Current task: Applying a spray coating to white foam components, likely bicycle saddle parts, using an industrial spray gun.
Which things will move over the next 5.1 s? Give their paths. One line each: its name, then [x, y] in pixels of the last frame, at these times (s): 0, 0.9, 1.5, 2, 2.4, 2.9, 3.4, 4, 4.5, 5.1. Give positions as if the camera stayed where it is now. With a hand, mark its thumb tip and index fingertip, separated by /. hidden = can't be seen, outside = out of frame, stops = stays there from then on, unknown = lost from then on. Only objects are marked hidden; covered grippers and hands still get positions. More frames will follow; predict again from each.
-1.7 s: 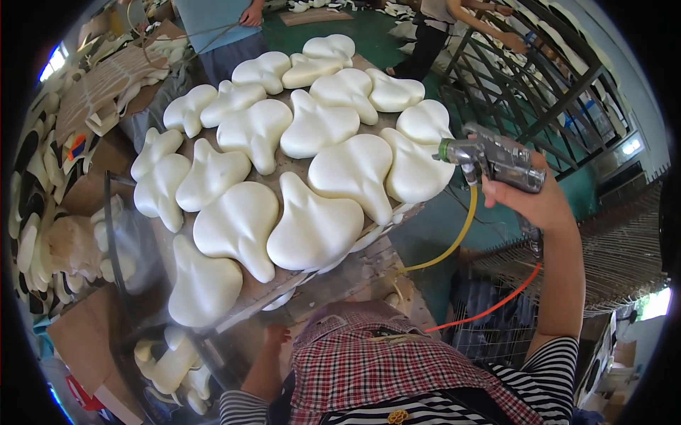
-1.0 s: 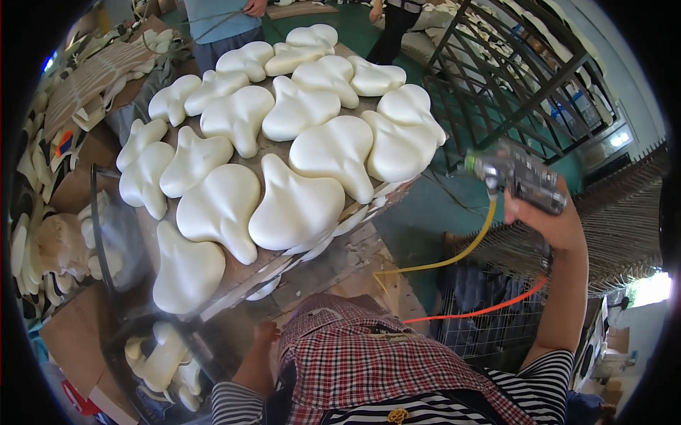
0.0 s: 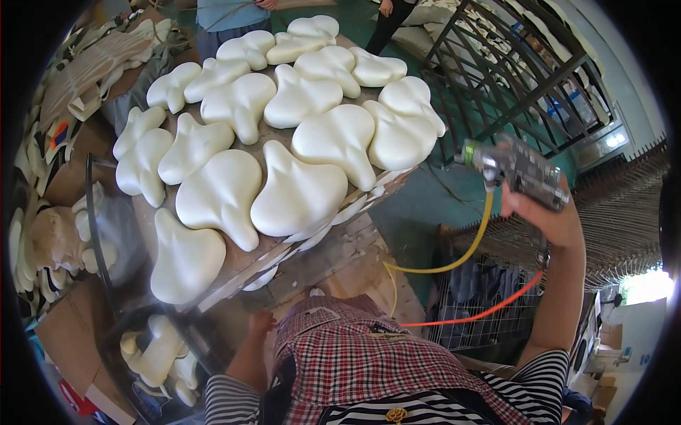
metal spray gun with hoses: [518, 170] [517, 253] [520, 328] [528, 335] [509, 359] [421, 231] [311, 156] [264, 234] [286, 383] [308, 424]
left hand: [270, 313]/[272, 314] [264, 325]/[266, 324] [255, 348]/[255, 349] [254, 346]/[255, 348] [249, 349]/[250, 350] [235, 362]/[235, 364] [223, 366]/[223, 365] [219, 364]/[218, 363] unknown
right hand: [512, 202]/[500, 148] [506, 291]/[499, 225] [505, 358]/[508, 302] [507, 373]/[520, 306] [489, 384]/[504, 325] [386, 274]/[392, 248] [287, 212]/[303, 181] [249, 284]/[264, 246] [283, 396]/[264, 345] outside/[290, 399]

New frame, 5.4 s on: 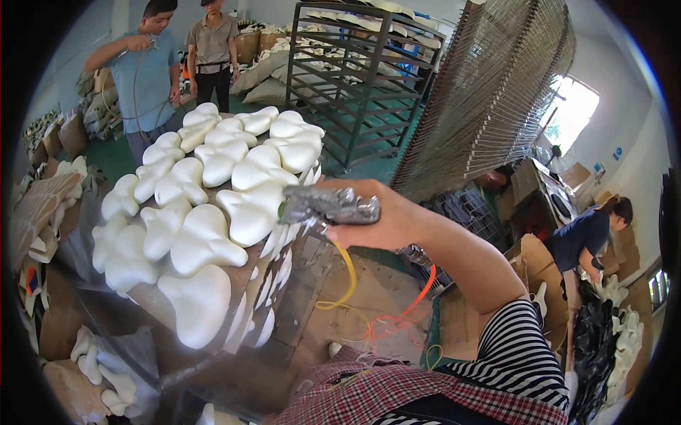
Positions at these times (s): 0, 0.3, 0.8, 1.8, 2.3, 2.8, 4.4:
metal spray gun with hoses: [328, 207] [355, 224] [354, 216] [299, 280] [317, 300] [349, 326] [453, 240]
board of white foam saddles: [208, 197] [208, 197] [208, 197] [208, 197] [208, 197] [208, 197] [220, 186]
right hand: [340, 236]/[313, 197] [360, 247]/[332, 213] [362, 246]/[333, 212] [315, 305]/[279, 268] [333, 327]/[293, 288] [367, 346]/[323, 308] [452, 247]/[448, 236]

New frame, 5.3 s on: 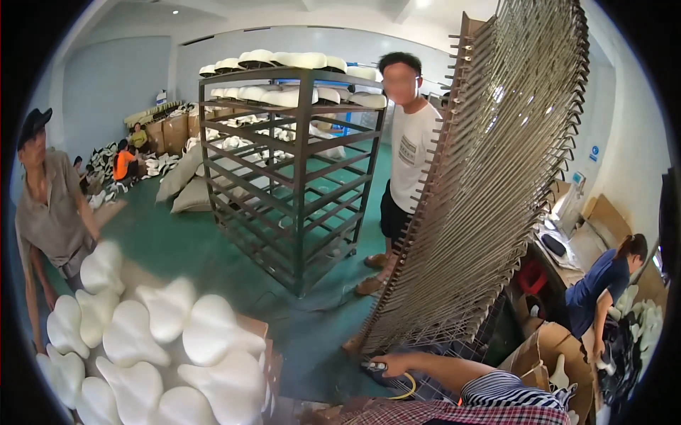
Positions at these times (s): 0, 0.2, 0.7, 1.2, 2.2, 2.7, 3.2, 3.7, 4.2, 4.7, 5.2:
metal spray gun with hoses: [375, 367] [373, 361] [366, 358] [357, 344] [354, 324] [348, 325] [332, 335] [219, 284] [202, 273] [224, 271] [260, 265]
board of white foam saddles: [149, 356] [152, 351] [143, 341] [134, 331] [222, 165] [230, 151] stops
left hand: [213, 413]/[217, 405] [213, 411]/[219, 403] [207, 416]/[214, 408] [198, 423]/[203, 412] [233, 184]/[234, 186] [284, 224]/[287, 218] unknown
right hand: [383, 376]/[369, 364] [382, 372]/[369, 357] [372, 368]/[359, 353] [359, 356]/[347, 341] [353, 329]/[349, 321] [350, 333]/[343, 320] [339, 350]/[322, 331] [226, 308]/[223, 300] [208, 296]/[200, 284] [230, 295]/[214, 278] [270, 290]/[251, 270]

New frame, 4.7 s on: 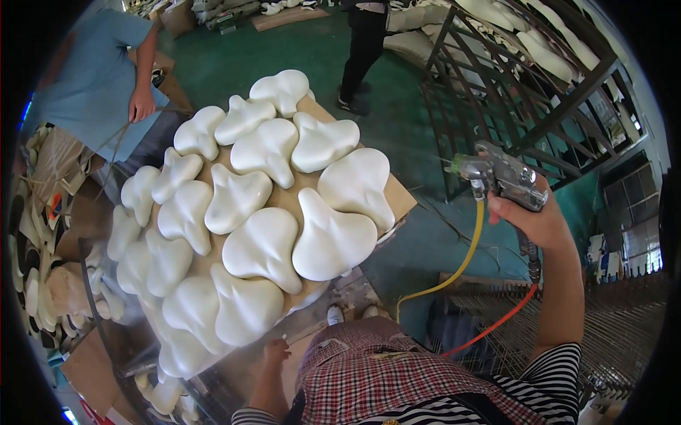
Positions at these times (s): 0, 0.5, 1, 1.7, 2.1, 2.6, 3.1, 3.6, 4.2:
metal spray gun with hoses: [504, 176] [539, 208] [548, 263] [560, 260] [546, 288] [461, 232] [434, 218] [450, 256] [476, 384]
left hand: [283, 341]/[286, 342] [290, 344]/[292, 344] [302, 345]/[304, 345] [306, 348]/[306, 347] [291, 351]/[291, 350] [278, 370]/[277, 369] [277, 365]/[275, 362] stops
right hand: [492, 207]/[481, 169] [528, 240]/[521, 199] [541, 283]/[535, 241] [550, 288]/[548, 245] [532, 316]/[533, 266] [449, 268]/[440, 218] [416, 250]/[408, 209] [430, 300]/[427, 247] [453, 410]/[466, 357]

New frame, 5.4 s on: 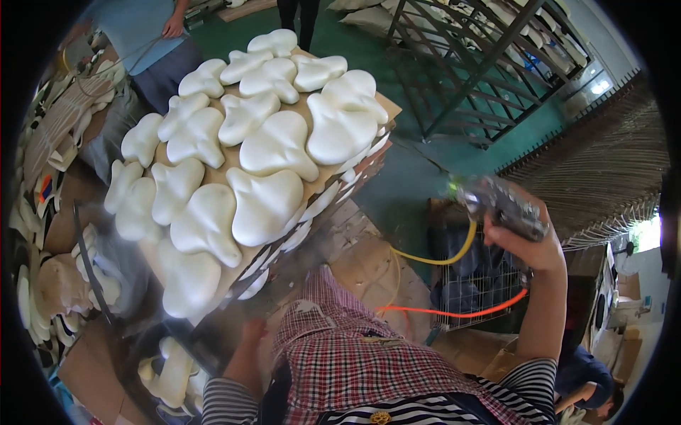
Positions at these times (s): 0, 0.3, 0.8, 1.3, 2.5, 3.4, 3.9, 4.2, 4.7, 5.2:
metal spray gun with hoses: [502, 206] [475, 181] [380, 87] [384, 82] [462, 182] [454, 257] [382, 310] [352, 309] [390, 348] [369, 380]
left hand: [269, 329]/[266, 324] [265, 332]/[264, 333] [256, 341]/[259, 343] [254, 333]/[257, 333] [255, 347]/[257, 346] [238, 358]/[241, 359] [235, 365]/[237, 365] [232, 366]/[234, 368] [227, 363]/[230, 363] [227, 362]/[230, 362]
right hand: [494, 232]/[487, 185] [466, 206]/[454, 155] [372, 110]/[366, 93] [370, 106]/[368, 92] [448, 217]/[436, 172] [436, 281]/[432, 227] [369, 343]/[357, 285] [345, 349]/[335, 296] [368, 380]/[378, 320] [353, 400]/[357, 346]

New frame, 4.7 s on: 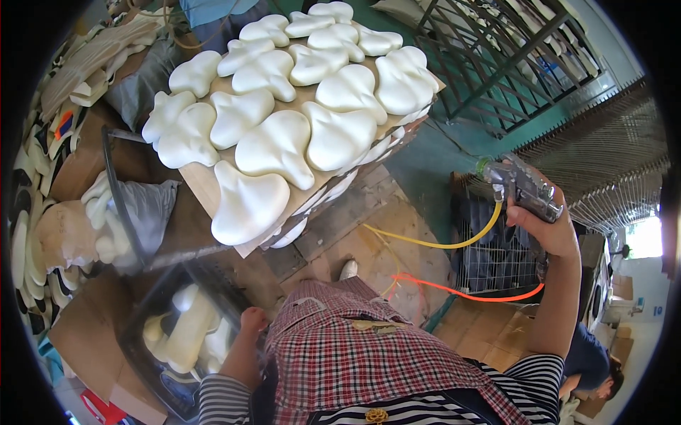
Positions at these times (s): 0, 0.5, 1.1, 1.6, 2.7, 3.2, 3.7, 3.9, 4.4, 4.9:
metal spray gun with hoses: [521, 186] [517, 207] [463, 208] [484, 221] [429, 267] [435, 304] [440, 347] [447, 328] [442, 243] [490, 196]
left hand: [261, 311]/[264, 312] [261, 310]/[263, 311] [260, 325]/[263, 326] [267, 329]/[270, 329] [276, 359]/[279, 359] [267, 357]/[270, 357] [270, 354]/[273, 356] [268, 346]/[272, 348] [275, 321]/[280, 323] [331, 229]/[332, 232]
right hand: [510, 217]/[507, 174] [506, 232]/[502, 187] [455, 241]/[441, 187] [475, 249]/[463, 191] [428, 296]/[403, 246] [417, 338]/[407, 285] [430, 369]/[416, 330] [431, 352]/[420, 311] [436, 274]/[417, 224] [489, 214]/[479, 185]

